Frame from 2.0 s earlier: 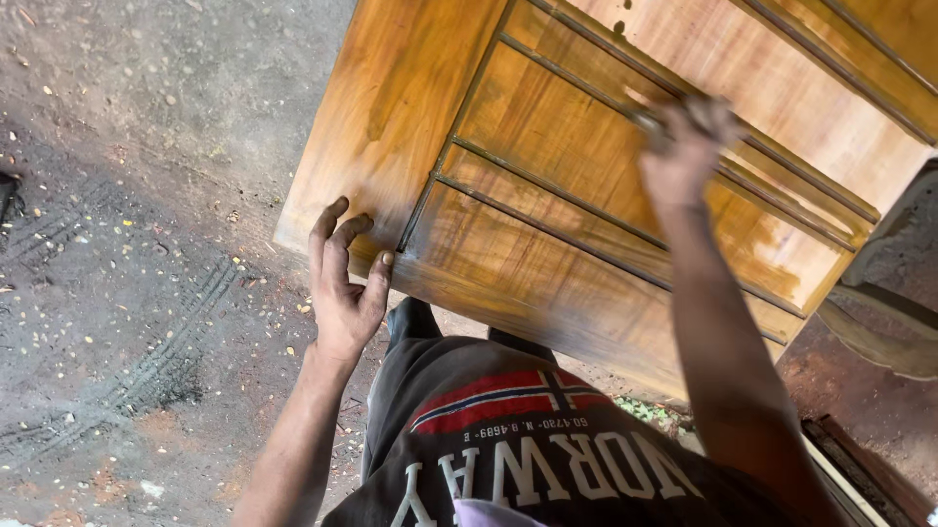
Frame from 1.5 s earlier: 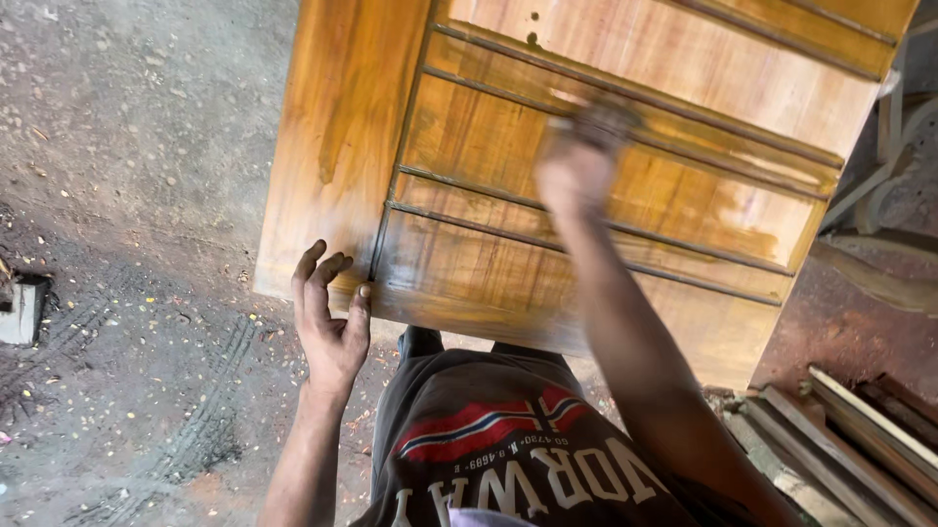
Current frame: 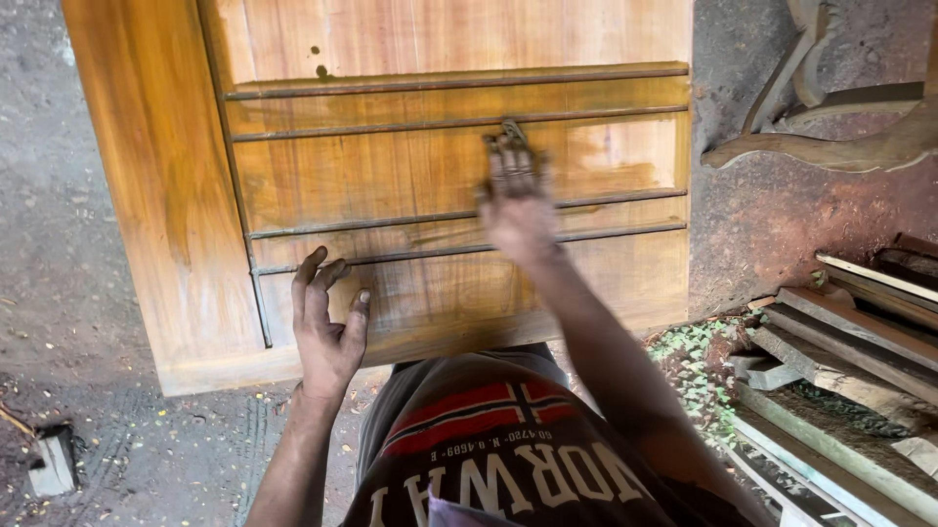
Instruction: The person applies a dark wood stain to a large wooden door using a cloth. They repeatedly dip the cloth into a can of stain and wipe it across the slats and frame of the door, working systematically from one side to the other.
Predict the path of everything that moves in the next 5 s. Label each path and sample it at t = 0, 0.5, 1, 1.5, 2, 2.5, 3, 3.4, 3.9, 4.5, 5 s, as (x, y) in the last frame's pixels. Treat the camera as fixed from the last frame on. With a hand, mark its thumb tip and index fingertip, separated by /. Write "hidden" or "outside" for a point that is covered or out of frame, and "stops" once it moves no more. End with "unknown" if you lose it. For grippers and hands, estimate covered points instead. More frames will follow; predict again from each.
small stain-soaked cloth: (510, 143) (627, 144) (640, 181) (677, 184) (553, 148) (653, 116) (685, 84) (641, 111) (683, 102) (696, 97) (585, 157)
left hand: (360, 293)/(341, 262) (381, 286)/(363, 255) (387, 295)/(371, 263) (410, 301)/(397, 270) (437, 294)/(423, 264) (435, 296)/(421, 268) (420, 315)/(400, 287) (399, 321)/(377, 296) (395, 313)/(373, 288) (478, 278)/(463, 249) (587, 166)/(574, 142)
right hand: (528, 166)/(550, 131) (575, 184)/(580, 161) (612, 202)/(633, 166) (649, 192)/(666, 153) (566, 187)/(585, 151) (605, 147)/(624, 105) (682, 106)/(684, 76) (667, 118)/(657, 117) (662, 112)/(664, 124) (703, 93)/(696, 98) (672, 217)/(681, 194)

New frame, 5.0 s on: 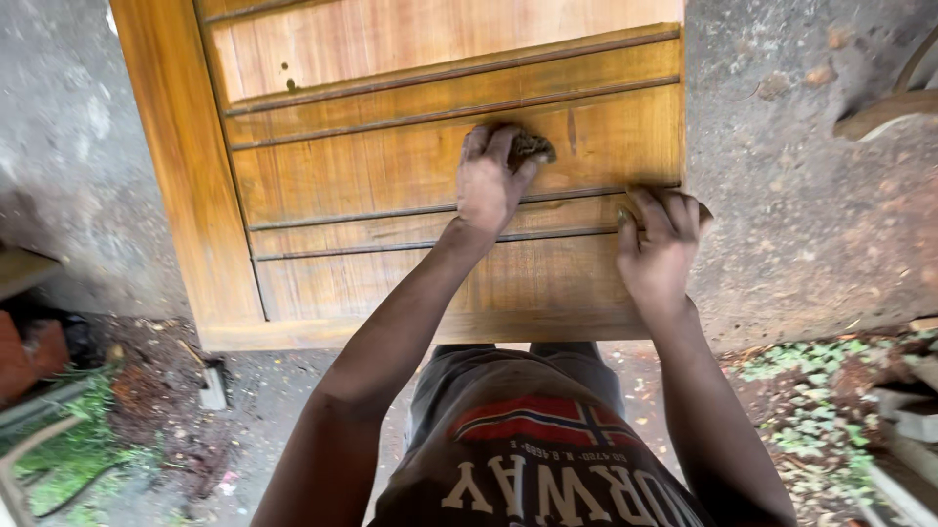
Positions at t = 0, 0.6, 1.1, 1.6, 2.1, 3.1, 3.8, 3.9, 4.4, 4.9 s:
small stain-soaked cloth: (531, 148) (583, 86) (613, 81) (596, 88) (667, 63) (456, 99) (628, 178) (669, 178) (625, 180) (695, 212)
left hand: (535, 157)/(515, 133) (581, 92)/(596, 81) (598, 95)/(594, 81) (606, 87)/(618, 79) (640, 77)/(652, 61) (458, 110)/(472, 103) (628, 182)/(638, 173) (651, 182)/(662, 171) (612, 191)/(619, 182) (687, 230)/(700, 212)
right hand: (631, 213)/(636, 187) (657, 245)/(666, 217) (657, 249)/(668, 220) (660, 255)/(672, 219) (671, 242)/(680, 207) (698, 273)/(707, 249) (713, 289)/(723, 268) (716, 286)/(726, 263) (703, 290)/(710, 266) (697, 297)/(702, 276)

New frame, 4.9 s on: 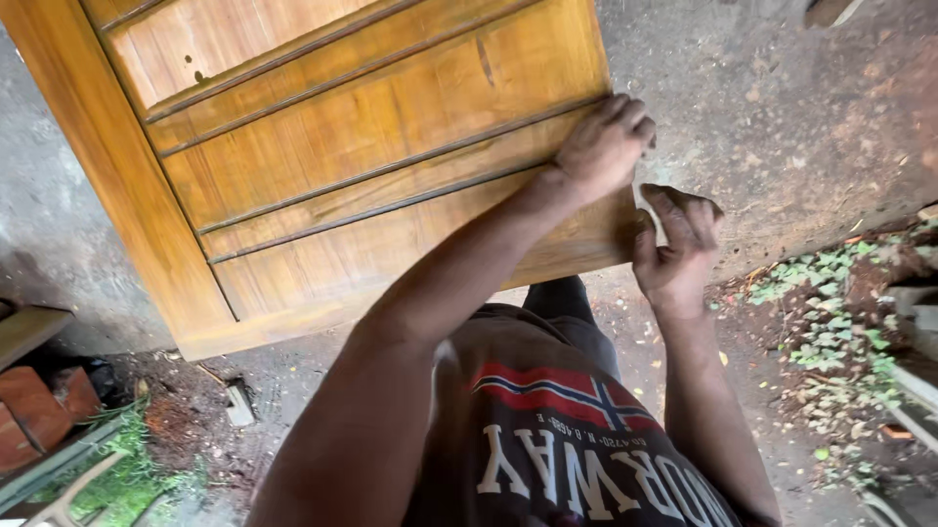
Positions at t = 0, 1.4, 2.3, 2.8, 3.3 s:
small stain-soaked cloth: (642, 129) (189, 216) (432, 190) (682, 50) outside
left hand: (638, 150)/(647, 128) (215, 233)/(193, 216) (421, 195)/(417, 186) (646, 59)/(646, 54) outside
right hand: (647, 212)/(648, 189) (440, 239)/(424, 227) (469, 211)/(449, 187) (700, 55)/(691, 35) outside

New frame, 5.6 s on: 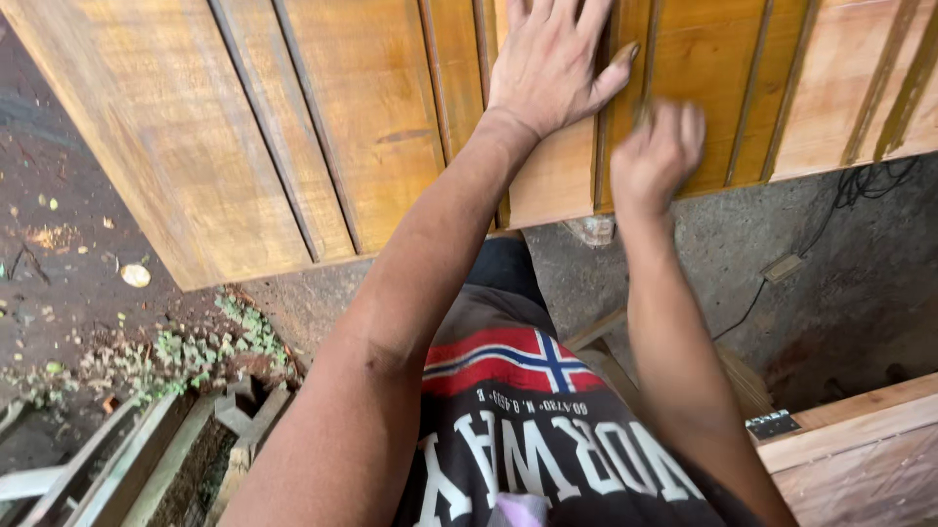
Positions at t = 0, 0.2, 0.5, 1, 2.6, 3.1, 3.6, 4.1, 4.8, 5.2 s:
small stain-soaked cloth: (648, 114) (644, 166) (682, 30) outside outside (820, 147) (654, 96) (648, 142) (607, 123) (585, 181)
right hand: (650, 126)/(652, 113) (648, 143)/(652, 128) (703, 47)/(705, 31) outside outside (819, 144)/(836, 134) (655, 87)/(662, 83) (648, 145)/(649, 133) (609, 115)/(604, 111) (568, 195)/(568, 188)

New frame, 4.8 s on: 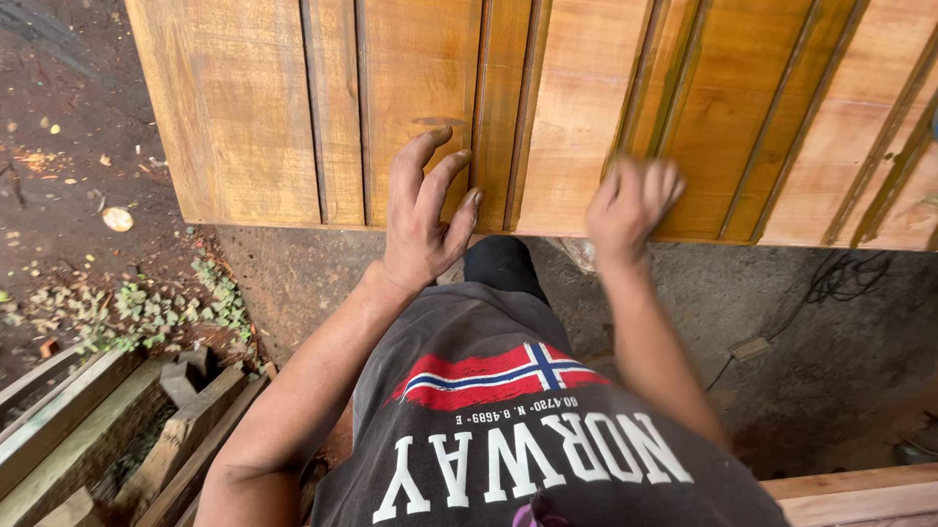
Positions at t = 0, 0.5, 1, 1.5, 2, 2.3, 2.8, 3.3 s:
small stain-soaked cloth: (621, 161) (593, 210) (508, 230) (530, 204) (545, 201) (554, 199) (568, 211) (571, 138)
left hand: (473, 193)/(461, 152) (380, 242)/(365, 212) (301, 272)/(284, 245) (334, 261)/(322, 233) (362, 235)/(346, 206) (407, 217)/(390, 182) (522, 210)/(512, 198) (352, 223)/(347, 203)
right hand: (625, 154)/(621, 151) (574, 220)/(575, 214) (518, 245)/(516, 244) (537, 210)/(526, 206) outside (569, 209)/(566, 196) (605, 216)/(601, 211) (518, 175)/(552, 125)

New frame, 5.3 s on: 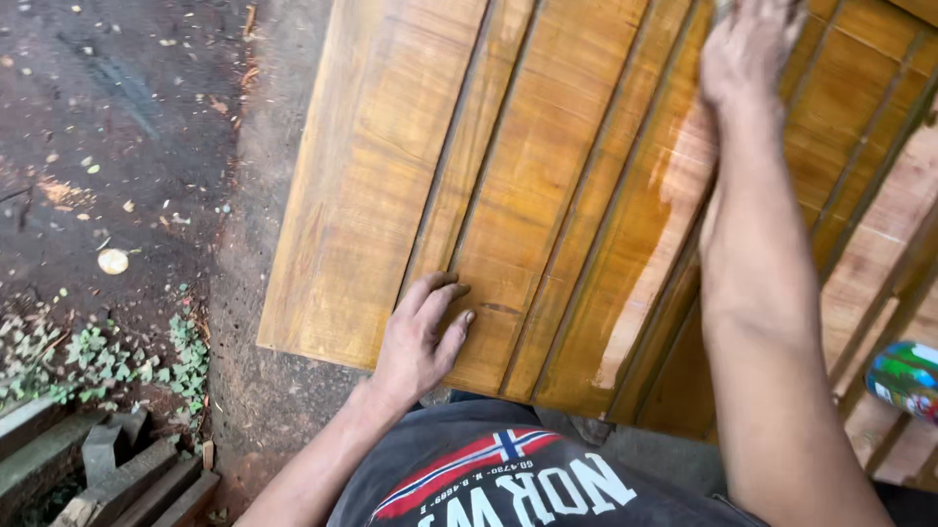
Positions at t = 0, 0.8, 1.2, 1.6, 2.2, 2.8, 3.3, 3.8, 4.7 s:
small stain-soaked cloth: (733, 9) (740, 91) (707, 181) (682, 240) (641, 339) (664, 367) (690, 310) (717, 250) (708, 249)
left hand: (466, 317)/(461, 289) (497, 325)/(497, 294) (500, 326)/(504, 295) (483, 331)/(481, 304) (491, 394)/(501, 367) (489, 402)/(499, 376) (499, 340)/(502, 314) (527, 340)/(531, 313) (484, 358)/(489, 330)
right hand: (718, 12)/outside (679, 140)/(719, 103) (638, 219)/(679, 187) (695, 92)/(752, 59) (566, 345)/(628, 327) (604, 373)/(654, 352) unknown

